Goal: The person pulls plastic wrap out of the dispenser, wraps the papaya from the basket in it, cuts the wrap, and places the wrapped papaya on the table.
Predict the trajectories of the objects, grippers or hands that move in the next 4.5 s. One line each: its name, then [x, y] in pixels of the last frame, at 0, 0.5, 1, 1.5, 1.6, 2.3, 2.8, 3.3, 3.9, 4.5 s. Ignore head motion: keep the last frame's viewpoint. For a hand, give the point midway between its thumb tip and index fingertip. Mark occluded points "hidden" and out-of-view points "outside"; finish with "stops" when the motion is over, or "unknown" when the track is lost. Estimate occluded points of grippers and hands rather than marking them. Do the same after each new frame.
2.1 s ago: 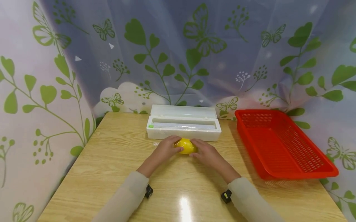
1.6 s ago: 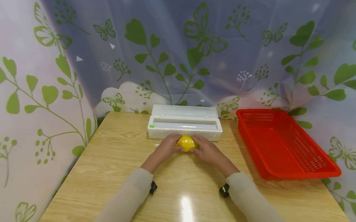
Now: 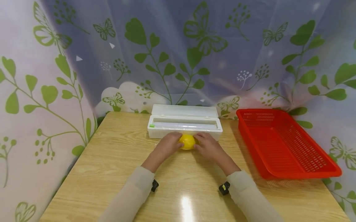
clear plastic wrap sheet: [187, 141] [187, 141] [185, 141] [180, 143] [180, 143] [169, 146] stops
left hand: [183, 139] [183, 138] [180, 136] [162, 126] [158, 124] stops
right hand: [193, 139] [192, 140] [191, 139] [189, 137] [187, 136] [167, 129] [155, 124] [153, 125] [154, 125] [159, 126]

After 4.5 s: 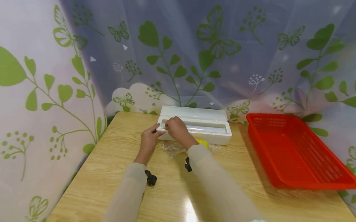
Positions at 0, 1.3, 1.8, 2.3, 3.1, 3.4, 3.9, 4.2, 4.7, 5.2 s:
clear plastic wrap sheet: [178, 149] [178, 149] [178, 149] [178, 149] [178, 149] [198, 143] [197, 144] [198, 144] [198, 147] [198, 149]
green cutter slider: hidden hidden [218, 131] [224, 132] [233, 133] stops
left hand: [164, 126] [168, 126] [168, 126] [169, 126] [168, 125] [168, 126] [168, 128] [168, 127] [168, 133] [169, 147]
right hand: [168, 128] [184, 129] [219, 131] unknown

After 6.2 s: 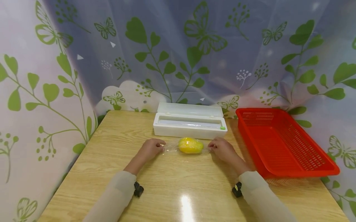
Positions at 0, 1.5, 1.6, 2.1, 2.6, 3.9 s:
yellow papaya: [190, 146] [190, 146] [191, 147] [191, 148] [193, 154] [195, 158]
clear plastic wrap sheet: [188, 146] [191, 146] [191, 146] [193, 149] [195, 156] [194, 162]
left hand: [166, 144] [185, 140] [185, 140] [187, 140] [191, 143] [195, 149]
right hand: [207, 147] [197, 141] [197, 142] [198, 146] [199, 151] [194, 182]

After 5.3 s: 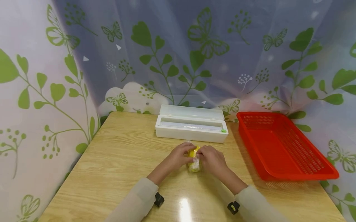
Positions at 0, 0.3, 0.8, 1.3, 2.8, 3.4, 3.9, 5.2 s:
yellow papaya: [194, 159] [195, 160] [194, 160] [194, 159] [196, 158] [200, 157] [202, 158] [204, 158]
clear plastic wrap sheet: [194, 162] [195, 162] [194, 161] [194, 161] [195, 158] [198, 157] [204, 163] [204, 161]
left hand: [195, 150] [195, 150] [196, 153] [196, 152] [191, 150] [193, 148] [202, 149] [205, 150]
right hand: [196, 154] [195, 150] [196, 152] [196, 153] [199, 150] [204, 151] [208, 159] [205, 171]

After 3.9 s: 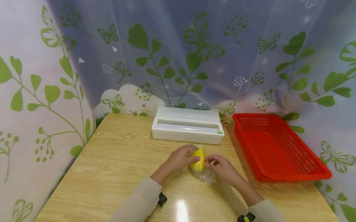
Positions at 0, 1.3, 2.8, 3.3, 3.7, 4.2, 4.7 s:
right hand: [204, 160] [201, 172] [203, 152] [202, 151] [202, 150] [201, 151] [203, 153]

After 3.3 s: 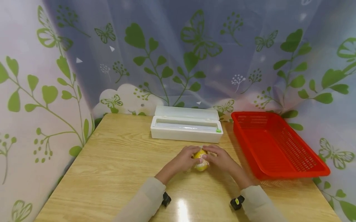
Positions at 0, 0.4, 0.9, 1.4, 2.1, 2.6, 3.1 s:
yellow papaya: [201, 160] [201, 159] [200, 161] [196, 158] [192, 158] [195, 158] [193, 160]
clear plastic wrap sheet: [201, 161] [202, 160] [200, 161] [195, 158] [191, 159] [195, 160] [192, 162]
left hand: [201, 150] [201, 150] [200, 150] [191, 152] [186, 151] [193, 150] [191, 153]
right hand: [201, 150] [201, 148] [200, 150] [202, 152] [195, 155] stops

